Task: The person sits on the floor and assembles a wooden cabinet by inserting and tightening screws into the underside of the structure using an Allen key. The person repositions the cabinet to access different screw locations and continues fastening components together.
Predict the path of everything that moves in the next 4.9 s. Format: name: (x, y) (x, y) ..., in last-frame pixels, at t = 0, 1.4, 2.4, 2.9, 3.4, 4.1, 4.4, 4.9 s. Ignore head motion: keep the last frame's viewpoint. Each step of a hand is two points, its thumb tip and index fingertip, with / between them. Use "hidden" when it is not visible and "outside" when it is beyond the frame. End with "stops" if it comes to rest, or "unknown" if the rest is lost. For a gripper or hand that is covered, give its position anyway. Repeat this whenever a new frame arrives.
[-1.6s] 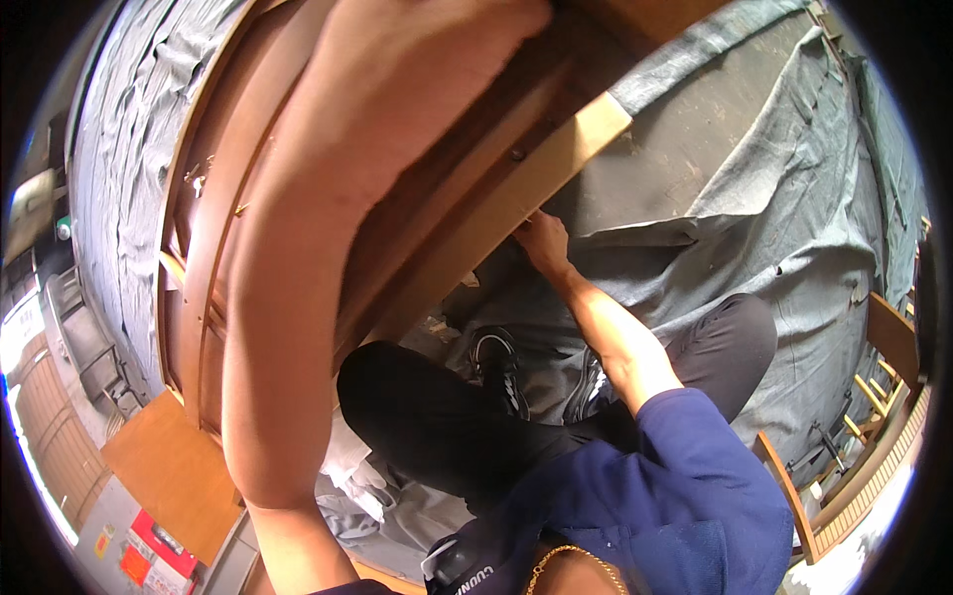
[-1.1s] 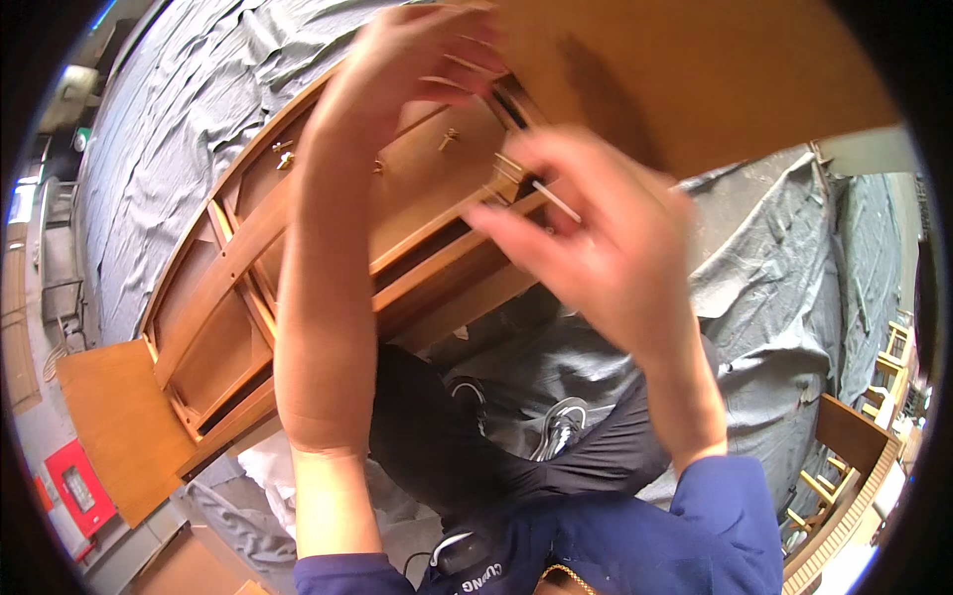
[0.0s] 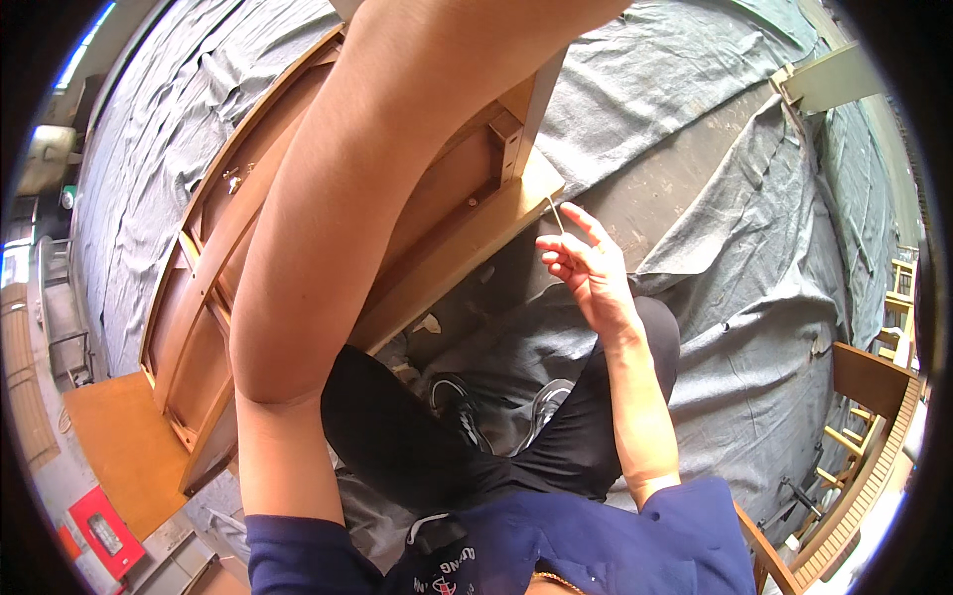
metal Allen key: (557, 217) (550, 248) hidden hidden (500, 207) (497, 204) (499, 203) (502, 215)
right hand: (570, 229)/(554, 216) (526, 229)/(519, 218) (510, 217)/(503, 214) (513, 219)/(507, 214) (511, 225)/(505, 220) (510, 221)/(508, 220) (504, 219)/(503, 218) (505, 221)/(501, 217)

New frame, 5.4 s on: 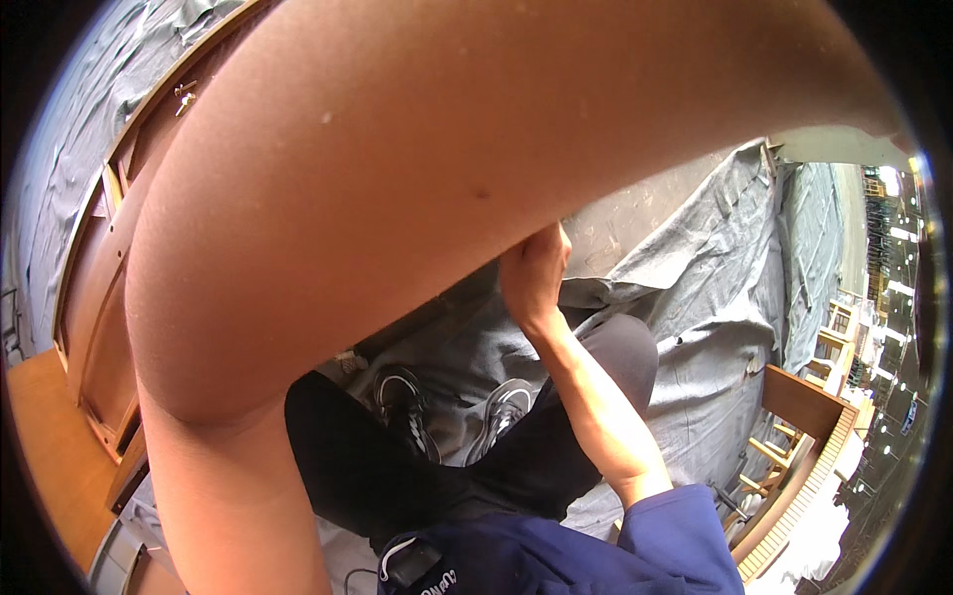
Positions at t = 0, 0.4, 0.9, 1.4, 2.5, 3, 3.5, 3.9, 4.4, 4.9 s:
metal Allen key: hidden hidden hidden hidden (498, 212) (477, 230) (496, 215) (542, 181) (611, 133) (590, 169)
right hand: (529, 205)/(528, 191) (536, 212)/(531, 192) (533, 208)/(531, 193) (548, 198)/(543, 193) (526, 235)/(512, 213) (509, 247)/(503, 233) (521, 238)/(519, 224) (604, 148)/(614, 118) (596, 124)/(590, 112) (566, 163)/(572, 146)

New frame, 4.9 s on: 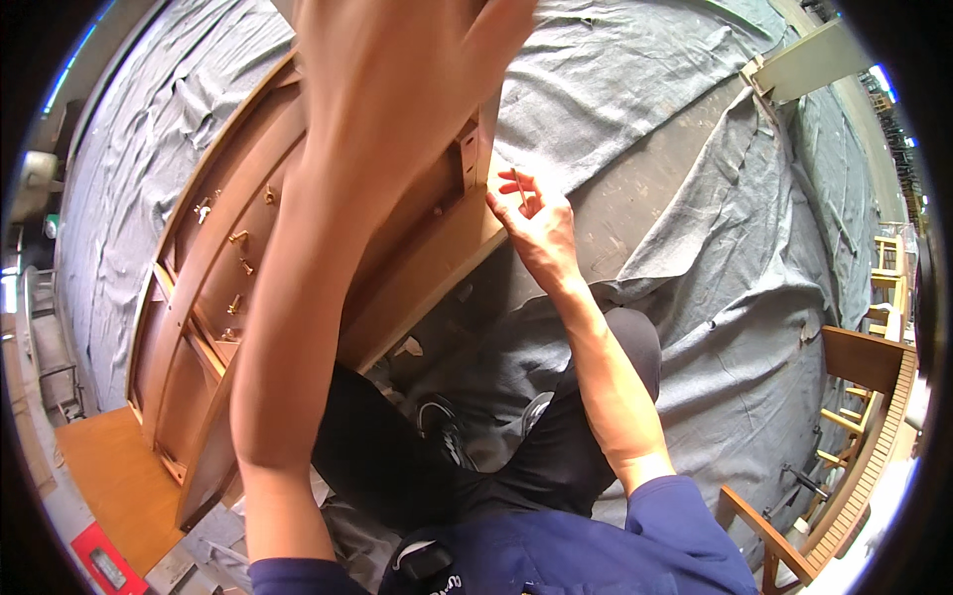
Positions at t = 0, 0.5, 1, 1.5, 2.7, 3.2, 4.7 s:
metal Allen key: (520, 189) (514, 193) (447, 251) (468, 220) (467, 219) (476, 230) (481, 245)
left hand: (509, 14)/outside (388, 213)/(349, 194) (421, 257)/(415, 243) (465, 215)/(465, 215) (462, 215)/(470, 223) (463, 211)/(480, 219) (468, 215)/(480, 219)
right hand: (492, 193)/(500, 174) (523, 209)/(499, 192) (467, 274)/(459, 263) (482, 242)/(470, 227) (482, 239)/(474, 227) (490, 242)/(489, 265) (502, 274)/(502, 268)

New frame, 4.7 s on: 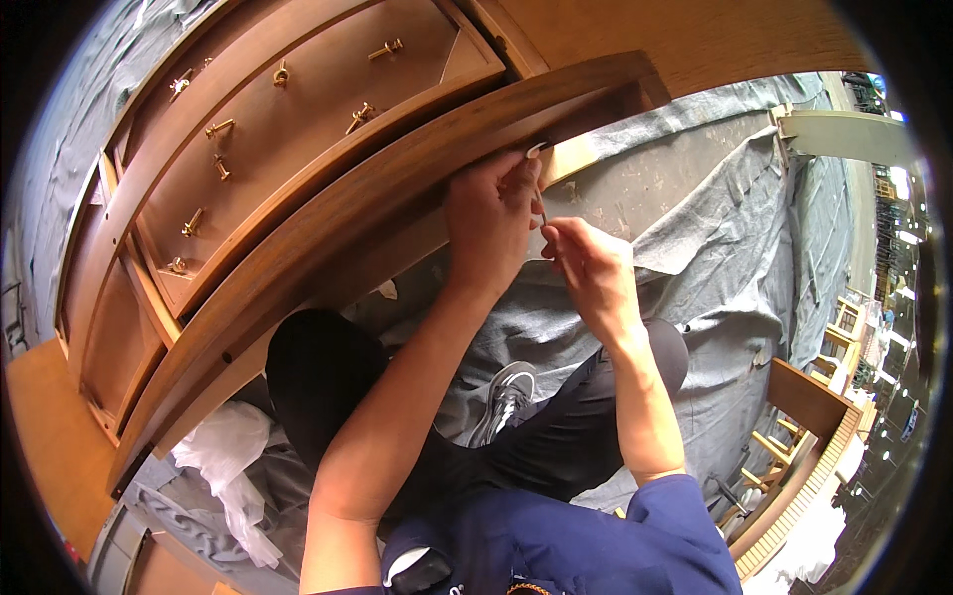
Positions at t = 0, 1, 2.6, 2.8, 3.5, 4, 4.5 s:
right hand: (551, 232)/(551, 226) (544, 215)/(534, 203) (537, 220)/(529, 205) (537, 219)/(530, 205) (537, 215)/(528, 210) (555, 223)/(540, 227) (544, 206)/(526, 208)

